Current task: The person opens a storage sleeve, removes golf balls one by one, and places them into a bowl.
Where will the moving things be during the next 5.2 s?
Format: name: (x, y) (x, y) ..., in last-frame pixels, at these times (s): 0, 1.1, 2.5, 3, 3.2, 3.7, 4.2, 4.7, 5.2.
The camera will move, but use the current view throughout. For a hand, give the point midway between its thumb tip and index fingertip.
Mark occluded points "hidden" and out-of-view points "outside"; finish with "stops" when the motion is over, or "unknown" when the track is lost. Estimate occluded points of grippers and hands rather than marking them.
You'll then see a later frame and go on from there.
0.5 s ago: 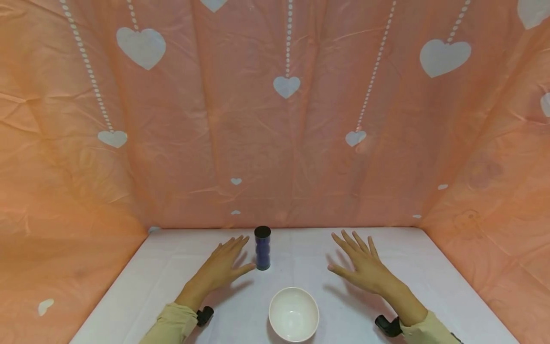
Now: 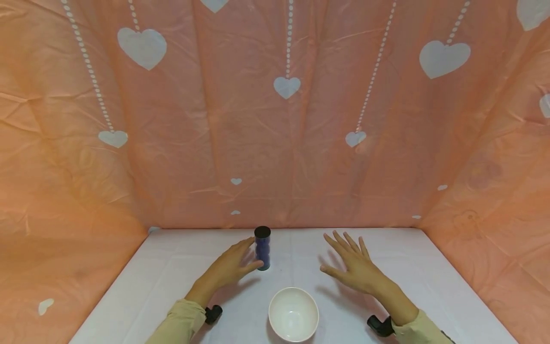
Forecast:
clear plastic golf ball sleeve: (263, 252) (263, 253) (273, 257) (276, 259) (277, 260) stops
black sleeve cap: (262, 231) (263, 233) (285, 245) (294, 250) (295, 252) (296, 256) stops
blue golf ball: (263, 243) (263, 244) (279, 252) (286, 254) (286, 256) (288, 258) stops
blue golf ball: (263, 253) (264, 253) (270, 259) (273, 261) (273, 262) stops
left hand: (255, 250) (262, 249) (273, 258) (277, 261) (277, 262) (278, 264) stops

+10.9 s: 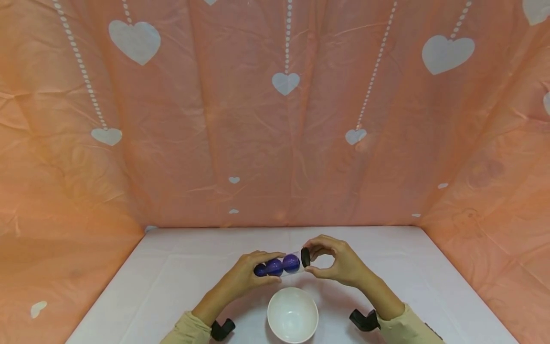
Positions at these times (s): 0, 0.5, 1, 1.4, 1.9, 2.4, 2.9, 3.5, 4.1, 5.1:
clear plastic golf ball sleeve: (278, 266) (275, 263) (273, 261) (269, 260) (269, 260) (269, 260) (269, 260) (270, 261) stops
black sleeve cap: (306, 257) (308, 255) (310, 257) (313, 258) (319, 263) (321, 269) (324, 271) (327, 273) (327, 275) (321, 277)
blue golf ball: (290, 264) (287, 261) (284, 258) (280, 258) (280, 258) (280, 258) (281, 258) (282, 259) (281, 258) (285, 262)
blue golf ball: (274, 268) (271, 265) (269, 263) (264, 262) (264, 263) stops
left hand: (281, 268) (276, 265) (274, 263) stops
right hand: (301, 261) (302, 257) (306, 259) (310, 260) (315, 264) (317, 269) (319, 272) (324, 276) (326, 278) (297, 264)

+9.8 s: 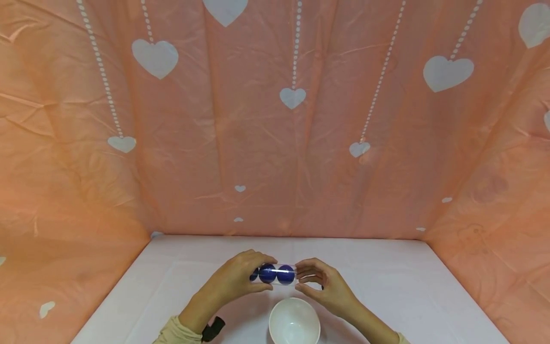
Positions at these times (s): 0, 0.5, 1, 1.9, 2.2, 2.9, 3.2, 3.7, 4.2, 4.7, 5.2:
blue golf ball: (285, 274) (284, 275) (284, 276) (285, 275) (284, 276) (294, 278) (295, 277) (297, 275) (300, 282) (302, 301) (302, 315)
right hand: (292, 277) (291, 278) (291, 279) (291, 278) (291, 279) (291, 280) (292, 279) (294, 276) (297, 283) (298, 303) (299, 317)

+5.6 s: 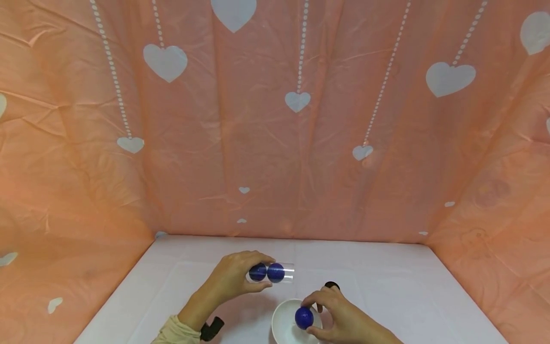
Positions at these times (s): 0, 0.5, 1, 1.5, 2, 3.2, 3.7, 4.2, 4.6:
blue golf ball: (303, 318) (304, 320) (289, 332) stops
right hand: (300, 321) (299, 322) (298, 321) (300, 308) (298, 292) (295, 280) stops

